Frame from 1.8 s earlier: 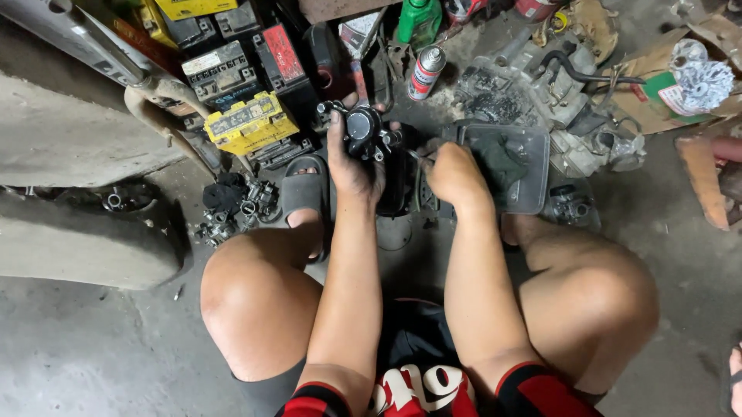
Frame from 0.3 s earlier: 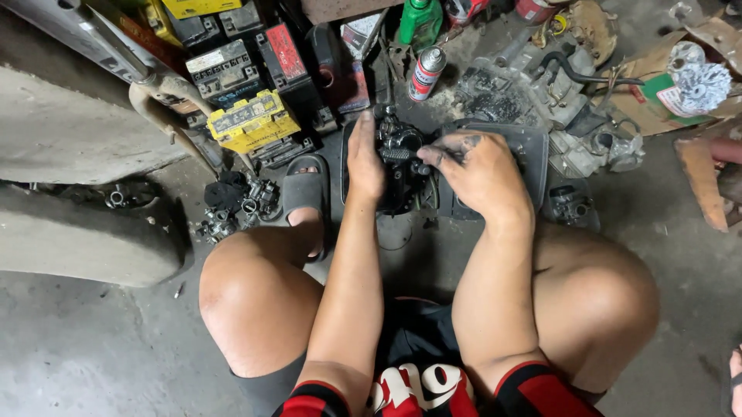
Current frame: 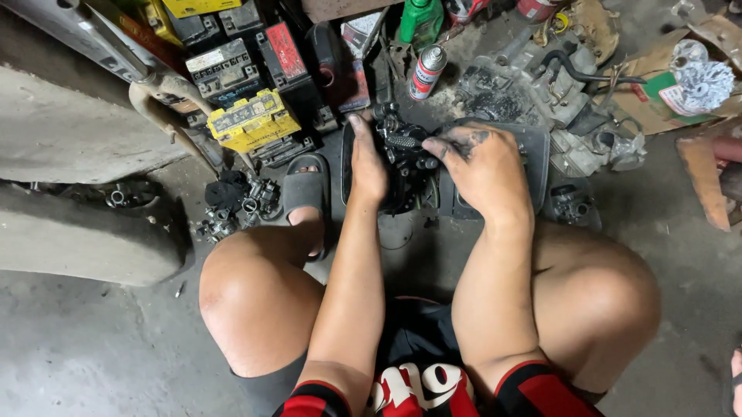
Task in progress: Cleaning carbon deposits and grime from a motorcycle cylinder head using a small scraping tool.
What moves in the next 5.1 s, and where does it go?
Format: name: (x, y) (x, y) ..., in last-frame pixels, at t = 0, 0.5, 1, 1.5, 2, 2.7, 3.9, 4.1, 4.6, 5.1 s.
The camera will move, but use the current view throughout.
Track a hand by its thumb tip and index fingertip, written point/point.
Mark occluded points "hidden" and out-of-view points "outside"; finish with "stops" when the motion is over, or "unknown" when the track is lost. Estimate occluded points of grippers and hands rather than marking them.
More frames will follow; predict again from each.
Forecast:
black metal brake caliper: (400, 148) (396, 142) (402, 148) (407, 150) (389, 135) (383, 135) (388, 142) (392, 143) (379, 145) (381, 156)
small cleaning brush: (415, 144) (421, 149) (420, 149) (424, 155) (424, 145) (412, 153) (429, 154) (418, 159) (416, 158) (420, 142)
left hand: (356, 113)/(379, 104) (350, 120)/(378, 105) (360, 129)/(393, 120) (366, 130)/(397, 117) (342, 117)/(373, 104) (337, 111)/(371, 107) (366, 105)/(383, 124) (369, 103)/(387, 124) (347, 100)/(388, 127) (357, 123)/(390, 124)
right hand: (429, 141)/(436, 147) (441, 153)/(448, 155) (437, 149)/(444, 152) (444, 157)/(449, 159) (447, 150)/(450, 155) (426, 154)/(429, 157) (445, 156)/(460, 154) (431, 161)/(445, 156) (430, 158)/(442, 155) (438, 144)/(445, 149)

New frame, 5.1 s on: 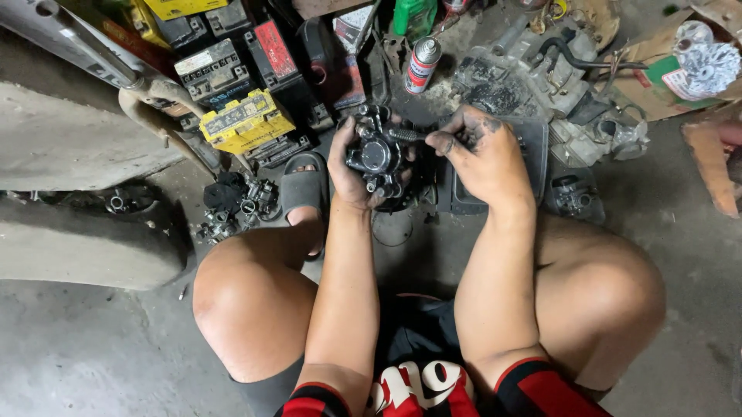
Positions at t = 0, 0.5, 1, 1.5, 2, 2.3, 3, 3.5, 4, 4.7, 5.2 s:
black metal brake caliper: (377, 152) (389, 160) (404, 160) (405, 159) (408, 160) (407, 156) (408, 153) (410, 156) (414, 159) (409, 155) (406, 152)
small cleaning brush: (416, 137) (416, 127) (418, 148) (423, 136) (424, 135) (427, 131) (430, 135) (426, 144) (427, 147) (442, 128) (437, 125)
left hand: (350, 120)/(385, 119) (363, 122)/(395, 124) (392, 123)/(403, 118) (368, 115)/(389, 127) (361, 119)/(394, 128) (354, 121)/(393, 123) (373, 130)/(389, 121) (381, 129)/(394, 126) (388, 132)/(402, 129) (381, 128)/(395, 128) (366, 128)/(391, 126)
right hand: (434, 138)/(442, 143) (429, 130)/(443, 129) (432, 149)/(451, 146) (437, 140)/(455, 140) (439, 139)/(457, 137) (442, 135)/(461, 137) (446, 142)/(465, 142) (445, 151)/(460, 151) (443, 153)/(456, 154) (457, 138)/(476, 142) (453, 133)/(470, 138)

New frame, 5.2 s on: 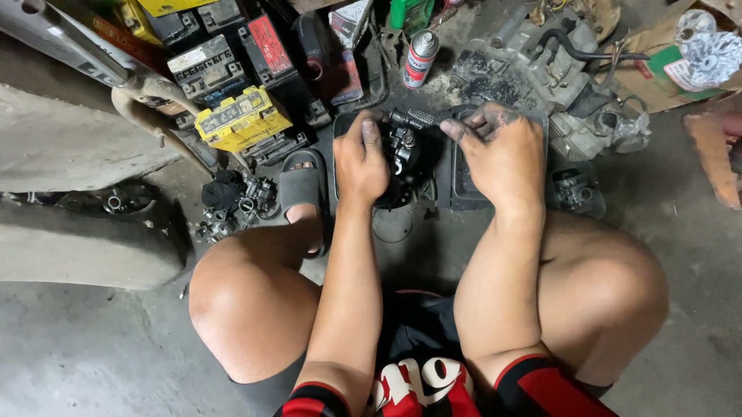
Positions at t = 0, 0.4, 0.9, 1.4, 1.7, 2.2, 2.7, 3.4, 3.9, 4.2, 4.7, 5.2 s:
black metal brake caliper: (402, 149) (395, 150) (378, 156) (378, 160) (390, 154) (397, 150) (398, 150) (400, 157) (377, 162) (378, 160) (378, 151) (375, 148)
small cleaning brush: (434, 122) (427, 121) (404, 138) (410, 143) (415, 128) (419, 133) (425, 137) (412, 130) (405, 145) (408, 153) (396, 147) (392, 141)
left hand: (362, 125)/(388, 123) (338, 122)/(385, 118) (326, 116)/(384, 116) (327, 119)/(391, 130) (324, 118)/(380, 118) (345, 123)/(380, 119) (358, 125)/(379, 118) (354, 126)/(386, 126) (329, 135)/(398, 117) (354, 147)/(389, 111) (349, 132)/(391, 106) (347, 127)/(386, 105)
right hand: (450, 129)/(468, 134) (448, 123)/(456, 137) (417, 140)/(428, 145) (425, 144)/(435, 152) (430, 134)/(444, 137) (437, 143)/(449, 145) (443, 148)/(456, 149) (428, 137)/(437, 138) (421, 148)/(430, 154) (430, 154)/(438, 162) (415, 154)/(424, 155) (409, 150)/(423, 151)

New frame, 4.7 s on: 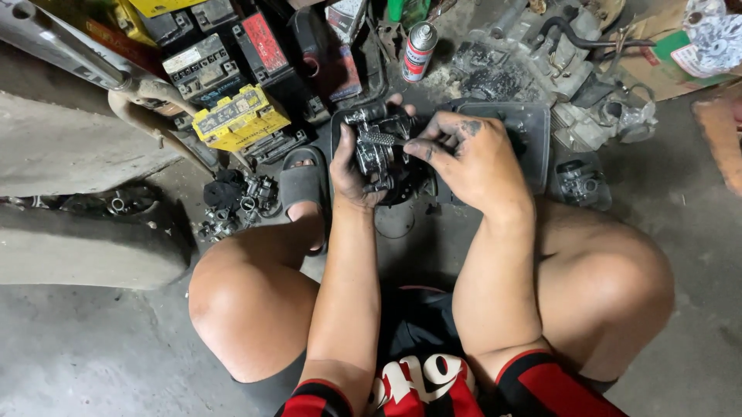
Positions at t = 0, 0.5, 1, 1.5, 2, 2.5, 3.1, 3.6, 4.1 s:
black metal brake caliper: (378, 146) (374, 143) (371, 143) (375, 151) (383, 154) (384, 149) (375, 139) (336, 134) (334, 135)
small cleaning brush: (395, 141) (391, 136) (398, 144) (403, 134) (420, 138) (424, 133) (413, 139) (384, 140) (385, 148)
left hand: (347, 128)/(390, 99) (345, 122)/(384, 98) (341, 123)/(383, 100) (344, 127)/(395, 103) (362, 136)/(398, 119) (365, 127)/(397, 114) (349, 109)/(372, 112) (294, 121)/(322, 95) (296, 128)/(321, 100)
right hand: (415, 148)/(424, 149) (408, 145)/(422, 145) (420, 150)/(431, 154) (420, 142)/(435, 149) (441, 149)/(453, 149) (443, 146)/(454, 148) (427, 147)/(437, 153) (402, 149)/(402, 144) (396, 154)/(396, 148)

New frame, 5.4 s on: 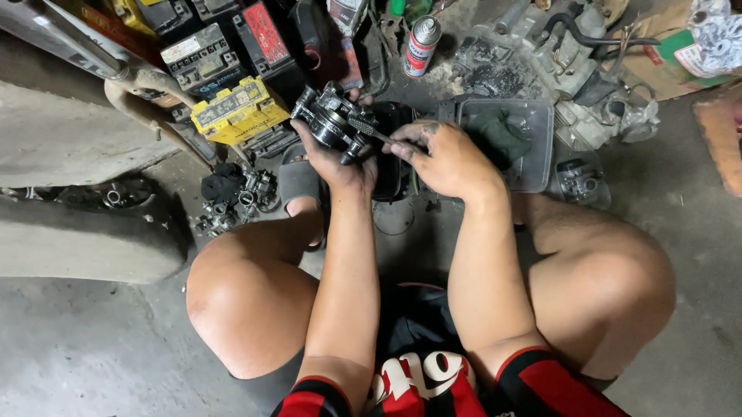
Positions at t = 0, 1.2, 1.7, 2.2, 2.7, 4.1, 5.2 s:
black metal brake caliper: (333, 123) (336, 123) (345, 123) (345, 125) (346, 126) (364, 132) (352, 136)
small cleaning brush: (377, 134) (380, 131) (381, 123) (381, 125) (384, 120) (399, 114) (396, 109)
left hand: (285, 117)/(330, 88) (291, 120)/(320, 89) (293, 115)/(345, 89) (295, 114)/(328, 94) (307, 110)/(334, 99) (323, 98)/(372, 110) (324, 106)/(360, 103)
right hand: (398, 149)/(393, 146) (400, 147)/(394, 145) (400, 136)/(393, 137) (399, 137)/(405, 155) (405, 126)/(412, 143) (418, 117)/(425, 129) (418, 110)/(419, 135)

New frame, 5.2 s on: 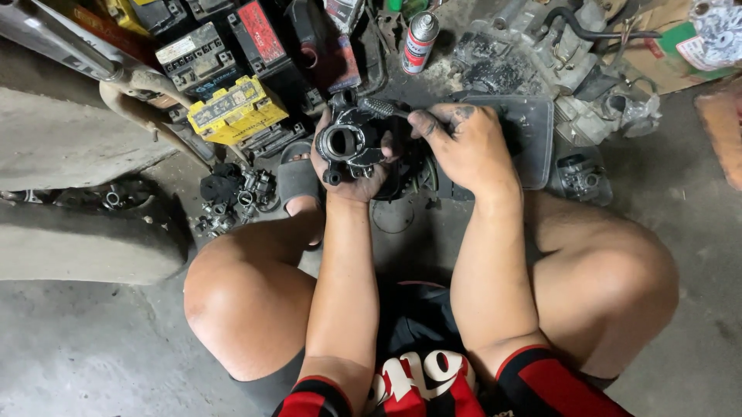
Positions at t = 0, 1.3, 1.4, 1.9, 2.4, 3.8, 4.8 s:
black metal brake caliper: (352, 139) (345, 141) (341, 138) (341, 135) stops
small cleaning brush: (397, 112) (385, 140) (388, 140) (394, 138) (389, 147) (382, 143) (388, 134)
left hand: (325, 109)/(361, 106) (323, 110)/(362, 104) (321, 112)/(359, 103) (313, 115)/(342, 92) (311, 113)/(342, 90) (310, 117)/(351, 92) (314, 125)/(336, 89)
right hand: (418, 113)/(419, 138) (401, 136)/(410, 151) (407, 131)/(414, 155) (409, 135)/(421, 153) (405, 143)/(415, 156) (402, 142)/(408, 162) (406, 142)/(422, 155)

